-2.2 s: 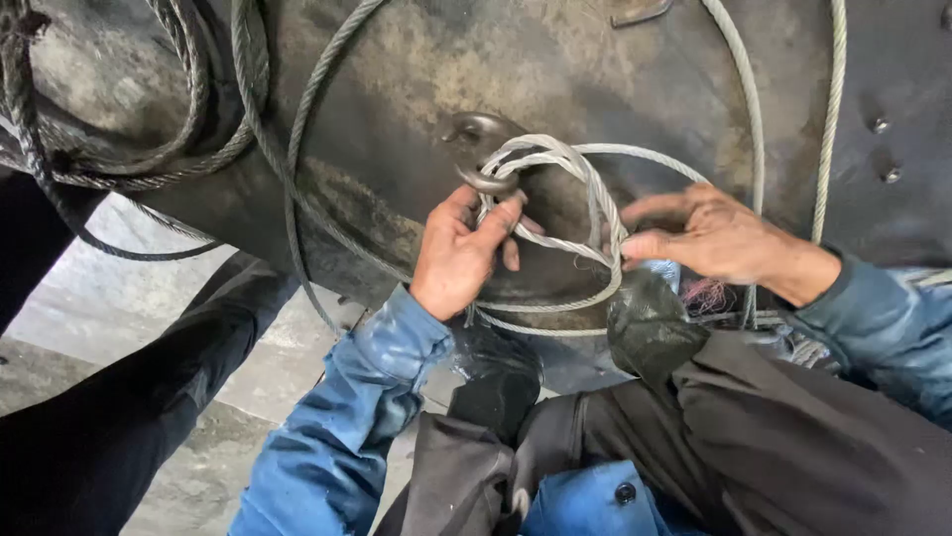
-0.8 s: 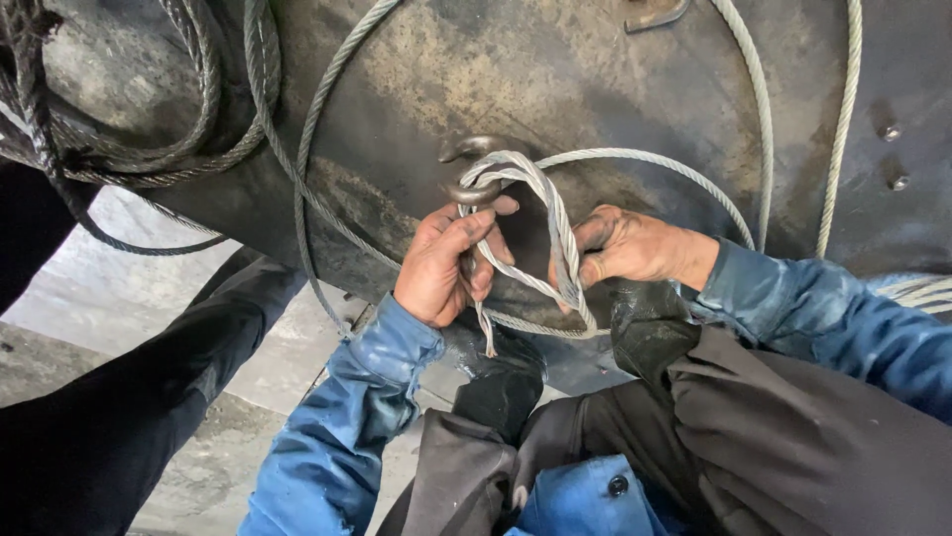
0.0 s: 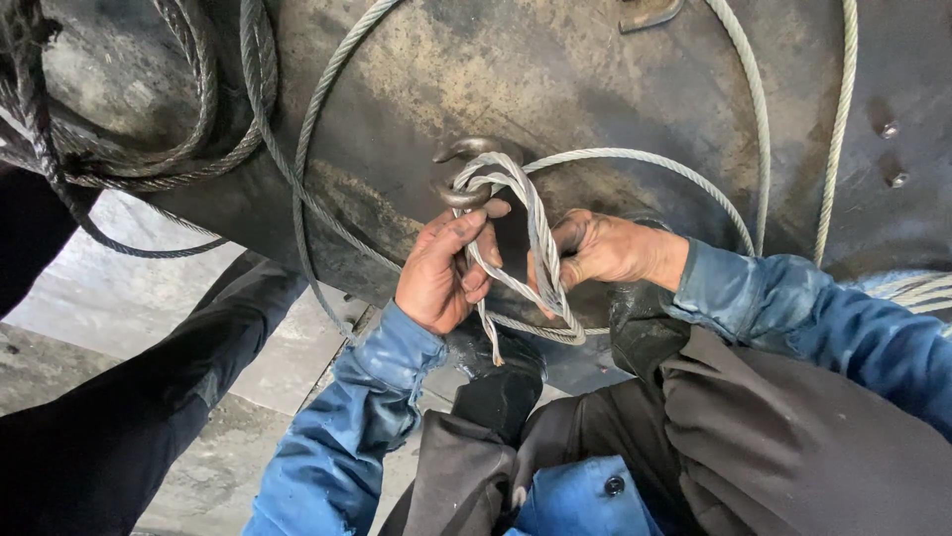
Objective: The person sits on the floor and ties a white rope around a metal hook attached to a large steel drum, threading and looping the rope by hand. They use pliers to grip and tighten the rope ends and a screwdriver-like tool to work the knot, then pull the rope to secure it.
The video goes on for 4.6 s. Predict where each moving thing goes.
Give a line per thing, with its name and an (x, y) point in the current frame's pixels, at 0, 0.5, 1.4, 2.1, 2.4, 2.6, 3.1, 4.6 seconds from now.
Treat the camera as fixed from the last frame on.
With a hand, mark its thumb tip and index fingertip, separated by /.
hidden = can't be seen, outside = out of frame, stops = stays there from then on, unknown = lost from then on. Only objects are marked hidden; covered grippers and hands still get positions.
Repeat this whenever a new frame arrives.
metal eye hook: (470, 170) (449, 173) (515, 160) (534, 196) (538, 194) (538, 203) (553, 175) (579, 174)
white steel wire rope: (541, 231) (532, 212) (579, 208) (589, 232) (590, 245) (594, 242) (617, 219) (633, 233)
left hand: (470, 216)/(500, 208) (456, 198)/(484, 196) (525, 240)/(528, 218) (553, 270)/(548, 241) (545, 254)/(556, 241) (545, 251)/(556, 243) (558, 217)/(569, 227) (571, 219)/(583, 226)
right hand: (560, 290)/(544, 295) (544, 249)/(527, 250) (637, 191)/(644, 160) (616, 185)/(631, 176) (637, 146)/(654, 146) (638, 147)/(656, 146) (712, 185)/(719, 171) (749, 167)/(744, 175)

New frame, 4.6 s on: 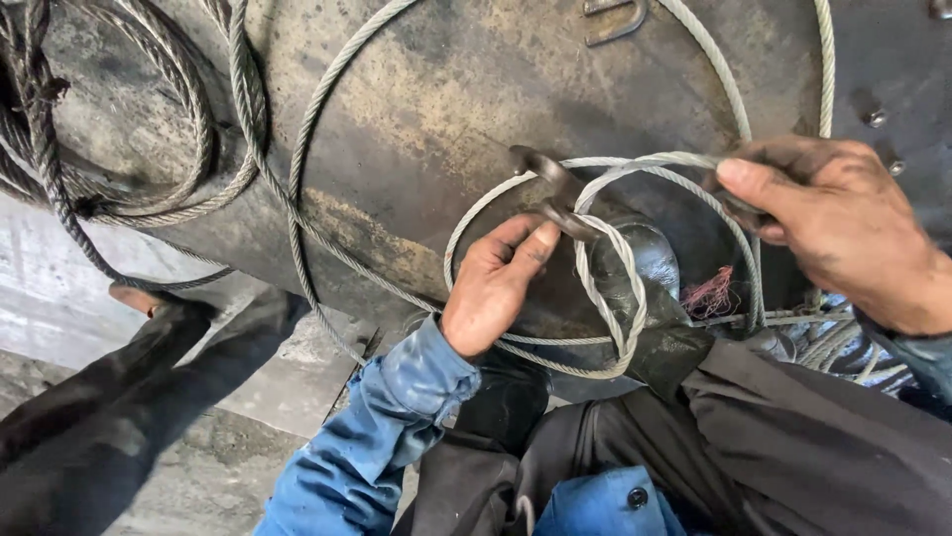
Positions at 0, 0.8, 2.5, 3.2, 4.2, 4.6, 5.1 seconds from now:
metal eye hook: (558, 188) (532, 151) (545, 74) (624, 106) (552, 116) (560, 154) (563, 163)
white steel wire rope: (616, 241) (623, 210) (597, 159) (629, 183) (566, 194) (587, 223) (599, 225)
left hand: (552, 233)/(567, 237) (549, 202)/(561, 229) (541, 118)/(511, 130) (565, 175)/(541, 185) (521, 170)/(521, 168) (531, 204)/(536, 225) (543, 187)/(555, 201)
right hand: (725, 170)/(724, 176) (645, 293)/(639, 287) unknown

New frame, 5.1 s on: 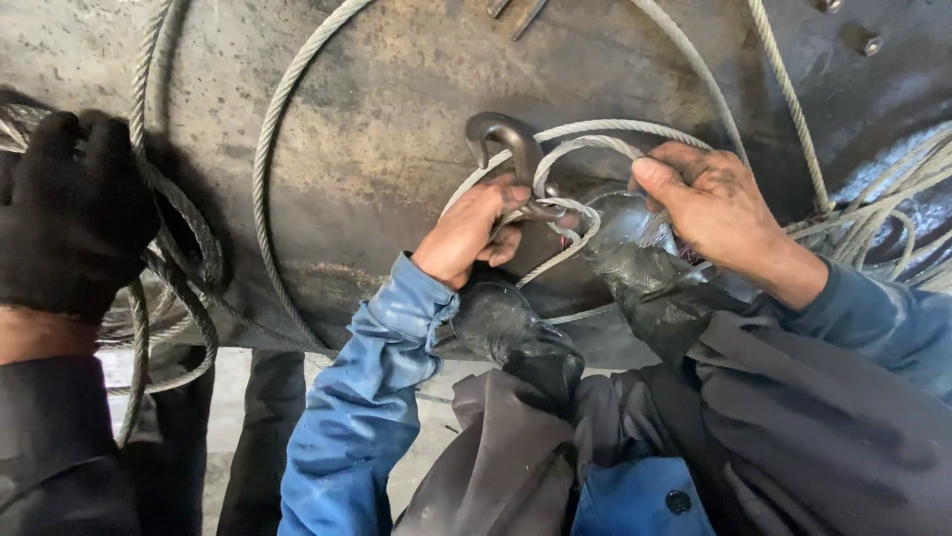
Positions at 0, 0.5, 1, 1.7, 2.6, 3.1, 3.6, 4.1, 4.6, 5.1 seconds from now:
metal eye hook: (519, 158) (509, 146) (493, 141) (473, 142) (512, 190) (538, 194) (565, 207) (560, 210) (568, 216) (566, 206)
white steel wire rope: (574, 207) (570, 199) (546, 205) (514, 192) (552, 226) (578, 246) (594, 245) (590, 250) (596, 255) (595, 245)
left hand: (506, 189)/(525, 196) (508, 180)/(524, 204) (477, 177)/(507, 196) (441, 178)/(485, 196) (484, 224)/(505, 233) (514, 234)/(522, 216) (554, 244)/(549, 240) (557, 248)/(547, 245) (553, 255)/(548, 250) (544, 246)/(551, 205)
right hand: (638, 164)/(640, 188) (635, 256)/(614, 242) (574, 261)/(566, 239) (536, 241)/(524, 212) (650, 185)/(654, 204) (688, 210)/(690, 233) (718, 212)/(709, 236) (711, 212)/(700, 206) (713, 222)/(687, 204) (711, 254)/(713, 207)

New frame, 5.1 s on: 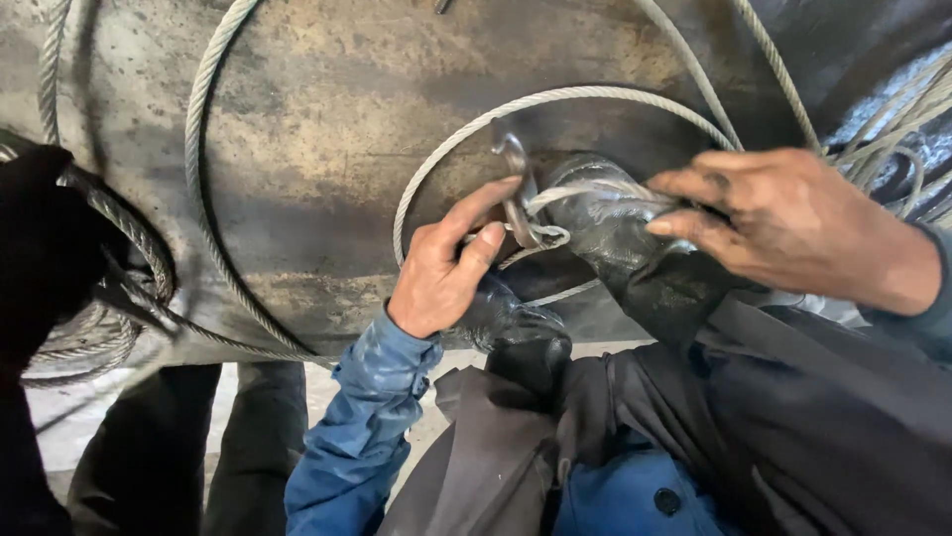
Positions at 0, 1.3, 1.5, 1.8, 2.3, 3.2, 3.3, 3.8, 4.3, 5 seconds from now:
metal eye hook: (518, 188) (438, 199) (431, 199) (428, 200) (418, 199) (427, 210) (428, 209) (433, 226) (427, 231) (435, 232)
white steel wire rope: (553, 226) (503, 206) (490, 205) (478, 204) (472, 193) (479, 196) (477, 196) (444, 206) (446, 195) (475, 237)
left hand: (498, 232)/(503, 187) (466, 207)/(445, 181) (459, 204)/(437, 179) (454, 206)/(431, 182) (437, 202)/(421, 188) (416, 206)/(421, 192) (419, 207)/(424, 194) (413, 220)/(414, 210) (413, 230)/(406, 220) (436, 282)/(421, 256)
right hand: (678, 224)/(672, 175) (539, 245)/(527, 198) (521, 240)/(505, 188) (508, 242)/(495, 198) (501, 230)/(485, 200) (508, 212)/(476, 162) (504, 200)/(450, 148) (481, 223)/(475, 204) (503, 231)/(490, 214) (531, 242)/(500, 245)

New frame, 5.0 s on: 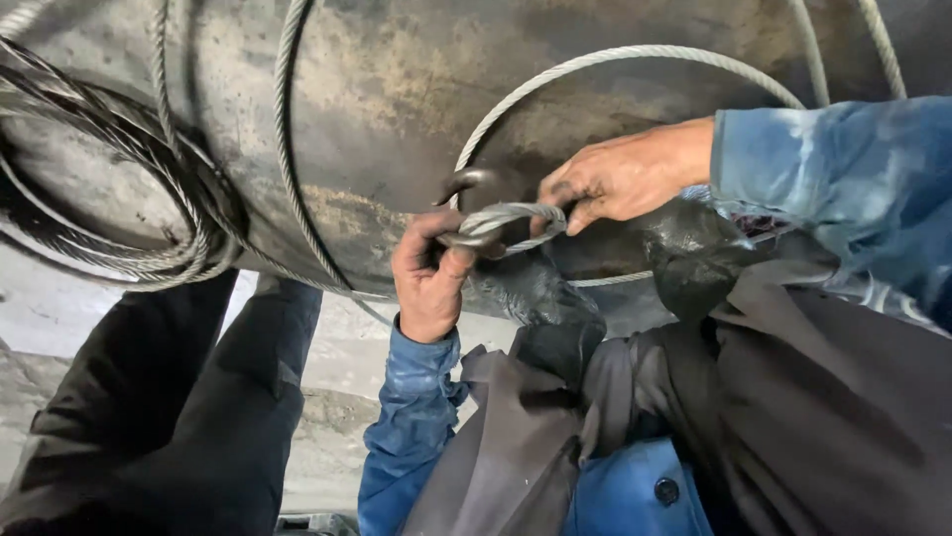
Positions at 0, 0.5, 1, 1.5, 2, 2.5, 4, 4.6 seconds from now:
metal eye hook: (479, 203) (477, 204) (480, 210) (471, 215) (480, 223) (461, 223) (467, 211) (485, 241)
white steel wire rope: (518, 214) (510, 224) (507, 231) (503, 233) (512, 244) (505, 230) (512, 240) (530, 272)
left hand: (471, 254)/(460, 224) (468, 265)/(461, 234) (452, 270)/(455, 241) (448, 277)/(451, 245) (466, 294)/(460, 259) (478, 297)/(462, 266) (456, 232)/(475, 244) (486, 308)/(500, 294)
right hand: (574, 230)/(541, 227) (581, 219)/(550, 210) (576, 234)/(529, 225) (580, 241)/(570, 221) (580, 207)/(539, 213) (573, 160)/(533, 171) (564, 227)/(582, 230) (551, 252)/(556, 237)

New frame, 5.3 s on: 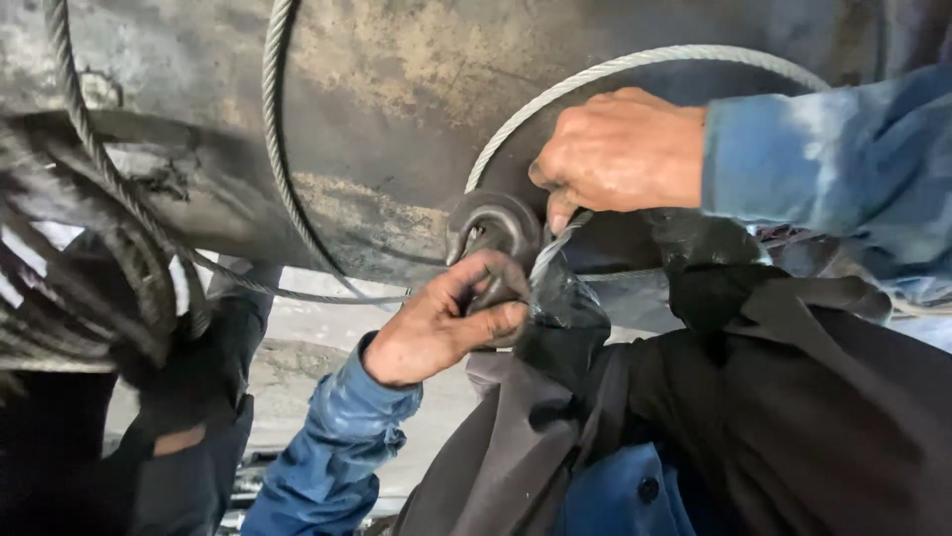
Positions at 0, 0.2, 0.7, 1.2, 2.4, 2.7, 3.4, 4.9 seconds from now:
metal eye hook: (506, 241) (473, 222) (492, 240) (471, 227) (461, 114) (483, 66) (483, 66) (570, 86)
white steel wire rope: (547, 256) (527, 228) (542, 243) (542, 246) (547, 141) (554, 139) (531, 129) (587, 142)
left hand: (518, 316)/(522, 287) (478, 269)/(487, 255) (498, 281)/(508, 264) (479, 265)/(481, 235) (470, 224)/(451, 195) (473, 177)/(499, 165) (458, 184)/(488, 183) (504, 202)/(499, 187)
right hand: (556, 221)/(565, 189) (549, 207)/(564, 184) (587, 200)/(593, 196) (604, 240)/(628, 212) (593, 229)/(598, 211) (597, 211)/(604, 205) (580, 206)/(589, 164) (594, 220)/(609, 194)

